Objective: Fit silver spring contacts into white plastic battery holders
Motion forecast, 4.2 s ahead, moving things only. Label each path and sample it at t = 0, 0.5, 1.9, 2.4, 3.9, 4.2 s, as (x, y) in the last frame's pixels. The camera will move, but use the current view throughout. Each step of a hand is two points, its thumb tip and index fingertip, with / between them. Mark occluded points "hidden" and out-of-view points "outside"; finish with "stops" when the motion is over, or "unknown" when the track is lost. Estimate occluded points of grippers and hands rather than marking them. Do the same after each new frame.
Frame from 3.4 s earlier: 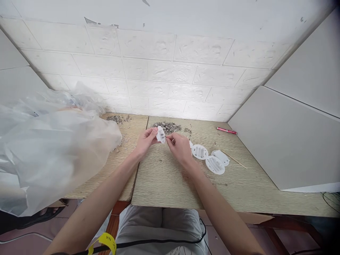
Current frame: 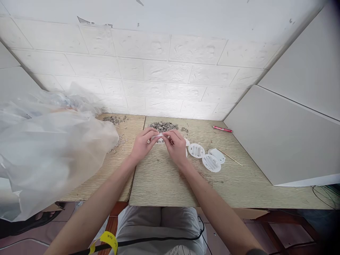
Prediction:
round white plastic battery holder: (160, 138) (150, 148) (158, 149) (157, 151) (156, 142) (156, 141)
left hand: (160, 137)/(160, 137) (155, 143)/(153, 142) (161, 144)/(159, 144) (159, 150)/(157, 151) (157, 138)/(158, 138) (159, 142)/(161, 141)
right hand: (163, 136)/(162, 137) (155, 143)/(157, 144) (161, 143)/(165, 147) (160, 149)/(162, 151) (158, 138)/(161, 140) (159, 136)/(160, 138)

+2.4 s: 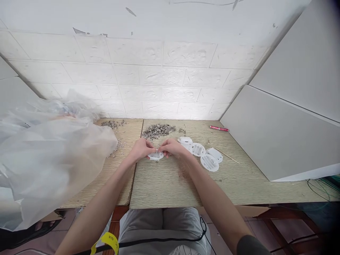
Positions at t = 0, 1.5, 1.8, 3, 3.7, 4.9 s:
round white plastic battery holder: (156, 154) (154, 145) (154, 144) (154, 146) (153, 148) (155, 150)
left hand: (158, 152)/(156, 153) (155, 140)/(157, 140) (158, 144)/(159, 143) (130, 140)/(132, 143) (156, 195)/(158, 194) (138, 153)/(139, 155)
right hand: (158, 151)/(161, 153) (156, 140)/(159, 142) (157, 139)/(158, 141) (156, 140)/(158, 142) (155, 142)/(157, 144) (159, 144)/(159, 145)

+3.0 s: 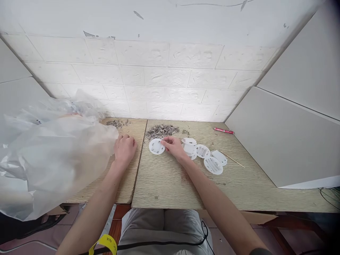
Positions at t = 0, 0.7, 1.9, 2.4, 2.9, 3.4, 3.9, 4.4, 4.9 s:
left hand: (134, 140)/(136, 142) (157, 195)/(160, 194) (141, 152)/(141, 154) (146, 159)/(146, 161) (171, 209)/(168, 206) (170, 207)/(172, 203) (168, 203)/(167, 206) (162, 153)/(160, 158) (156, 143)/(157, 145)

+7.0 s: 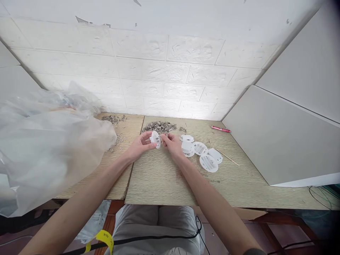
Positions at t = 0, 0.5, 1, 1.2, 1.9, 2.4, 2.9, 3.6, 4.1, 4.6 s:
left hand: (158, 144)/(157, 134) (159, 146)/(158, 136) (160, 146)/(158, 137) (159, 145)/(158, 136) (160, 146)/(160, 136) (158, 143)/(160, 135) (150, 132)/(156, 135) (152, 133)/(158, 138) (154, 136)/(159, 140) (157, 141)/(161, 141)
right hand: (161, 134)/(163, 139) (161, 135)/(161, 138) (160, 136)/(161, 140) (163, 134)/(163, 140) (160, 136)/(161, 140) (161, 135)/(160, 141) (161, 139)/(160, 146) (161, 140)/(158, 142) (161, 141)/(159, 144) (162, 142)/(160, 147)

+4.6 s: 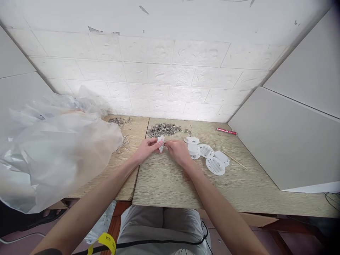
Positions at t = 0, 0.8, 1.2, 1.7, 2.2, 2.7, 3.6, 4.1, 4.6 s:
small thin metal tool: (167, 142) (168, 142) (166, 142) (168, 140) (169, 139) (171, 137) (169, 139) (172, 138) (175, 136)
left hand: (164, 142)/(167, 143) (160, 137)/(164, 142) (160, 136)/(164, 141) (161, 139)/(164, 144) (164, 141)/(167, 141) (154, 131)/(164, 137) (163, 143)/(161, 143) (162, 141)/(162, 142) (160, 145)/(162, 146)
right hand: (167, 144)/(166, 149) (166, 142)/(166, 146) (167, 143)/(165, 146) (168, 145)/(165, 147) (167, 144)/(165, 148) (165, 139)/(167, 143) (163, 141)/(164, 144) (164, 140)/(165, 144) (169, 135)/(167, 141)

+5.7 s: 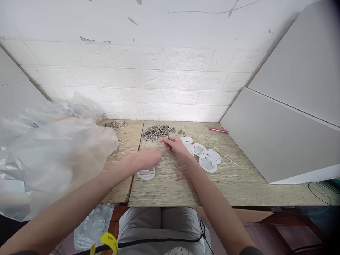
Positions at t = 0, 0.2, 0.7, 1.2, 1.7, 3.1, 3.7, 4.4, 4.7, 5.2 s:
round white plastic battery holder: (148, 170) (146, 174) (148, 169) (152, 138) (192, 156) (249, 171) (239, 166) stops
round white plastic battery holder: (214, 157) (214, 157) (214, 157) (214, 157) (214, 157) (214, 157) (213, 154) (139, 134) (143, 137) (150, 143)
right hand: (162, 138)/(162, 143) (162, 138)/(161, 143) (166, 133)/(162, 139) (160, 141)/(158, 136) (198, 151)/(201, 146) (225, 156)/(226, 159) (215, 153)/(220, 154) (155, 132)/(155, 133) (156, 133)/(155, 135) (157, 135)/(155, 135)

